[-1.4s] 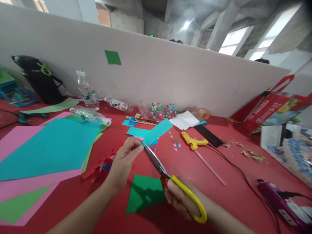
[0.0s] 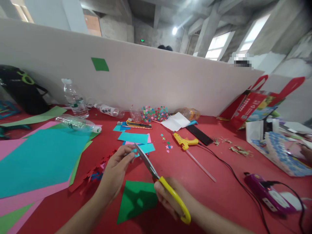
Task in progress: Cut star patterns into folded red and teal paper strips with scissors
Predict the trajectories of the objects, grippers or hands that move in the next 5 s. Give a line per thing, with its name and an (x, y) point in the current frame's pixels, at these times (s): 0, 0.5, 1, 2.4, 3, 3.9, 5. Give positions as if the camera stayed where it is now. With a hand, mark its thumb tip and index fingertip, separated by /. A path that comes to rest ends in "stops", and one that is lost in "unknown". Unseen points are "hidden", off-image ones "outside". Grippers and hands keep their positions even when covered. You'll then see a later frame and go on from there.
yellow-handled scissors: (173, 168) (185, 155) (178, 154) (174, 152) (174, 155) (169, 171) (167, 178)
teal paper strip with star cutouts: (143, 150) (162, 166) (163, 159) (164, 165) (159, 159) (136, 143) (139, 147)
left hand: (135, 152)/(132, 155) (154, 170)/(152, 176) (161, 176)/(161, 181) (153, 173)/(152, 172) (159, 170)/(158, 162) (138, 149)/(134, 152) (138, 151)/(136, 155)

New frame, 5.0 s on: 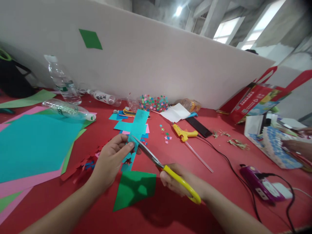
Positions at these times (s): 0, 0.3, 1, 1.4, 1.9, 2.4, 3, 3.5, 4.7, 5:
yellow-handled scissors: (165, 169) (165, 169) (164, 169) (163, 167) (164, 168) (164, 170) (162, 171) (160, 173) (162, 171) (165, 169)
teal paper strip with star cutouts: (136, 137) (135, 137) (134, 139) (133, 137) (132, 139) (131, 141) (130, 141) stops
left hand: (135, 141)/(133, 145) (135, 141)/(133, 145) (135, 141)/(130, 144) (134, 141)/(132, 144) (133, 143)/(135, 146) (132, 143)/(133, 150) (131, 143)/(132, 150) (131, 143)/(133, 149) (132, 143)/(134, 146) (130, 140)/(123, 149)
right hand: (158, 174)/(168, 182) (158, 172)/(167, 185) (156, 173)/(167, 182) (156, 172)/(163, 183) (158, 173)/(162, 188) (157, 173)/(162, 186) (154, 172)/(165, 190) (154, 174)/(156, 192) (154, 174)/(165, 186) (155, 174)/(166, 183)

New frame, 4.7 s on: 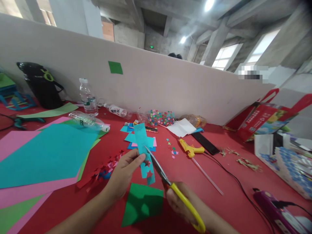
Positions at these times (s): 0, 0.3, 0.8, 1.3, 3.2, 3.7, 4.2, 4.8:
teal paper strip with star cutouts: (144, 152) (144, 151) (149, 146) (154, 137) (143, 151) stops
left hand: (146, 155)/(147, 158) (146, 152)/(139, 160) (156, 163)/(155, 167) (158, 172)/(156, 172) (141, 151)/(138, 162) (143, 150)/(138, 160) (144, 151)/(137, 159) (141, 150)/(138, 159)
right hand: (165, 188)/(175, 203) (166, 188)/(176, 200) (162, 187)/(172, 203) (163, 182)/(170, 198) (164, 191)/(174, 203) (160, 189)/(172, 204) (161, 189)/(173, 204) (162, 187)/(173, 204)

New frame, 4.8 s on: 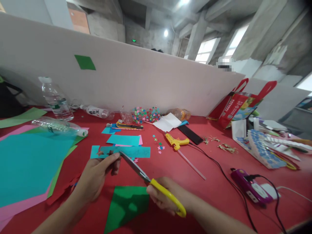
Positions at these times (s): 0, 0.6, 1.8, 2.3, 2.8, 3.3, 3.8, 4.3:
right hand: (145, 186)/(157, 201) (149, 186)/(158, 205) (146, 189)/(153, 208) (146, 189)/(152, 208) (141, 190)/(153, 209) (142, 189)/(148, 213) (139, 188)/(149, 206) (140, 187)/(148, 207)

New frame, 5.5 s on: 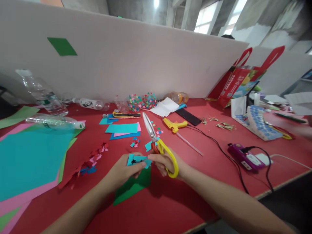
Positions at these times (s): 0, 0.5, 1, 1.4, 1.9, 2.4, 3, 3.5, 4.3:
yellow-handled scissors: (160, 144) (163, 145) (159, 154) (155, 162) stops
teal paper strip with star cutouts: (139, 160) (144, 151) (114, 132) (108, 130) (114, 132) (115, 132) stops
left hand: (147, 163)/(142, 169) (148, 159)/(149, 162) (119, 141)/(119, 145) (115, 140)/(115, 146) (118, 142)/(118, 150) stops
right hand: (148, 157)/(156, 163) (149, 155)/(153, 157) unknown

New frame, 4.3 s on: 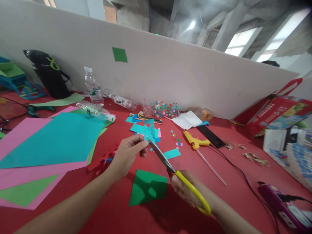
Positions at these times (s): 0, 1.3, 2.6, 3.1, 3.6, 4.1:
yellow-handled scissors: (177, 174) (176, 175) (170, 177) (171, 177) (171, 177) (175, 177)
teal paper strip with star cutouts: (149, 131) (142, 133) (142, 134) (141, 131) (146, 130) (153, 133)
left hand: (148, 141)/(146, 149) (147, 140)/(146, 145) stops
right hand: (167, 174)/(176, 189) (168, 177)/(172, 193) (166, 176)/(166, 196) (165, 176)/(168, 193) stops

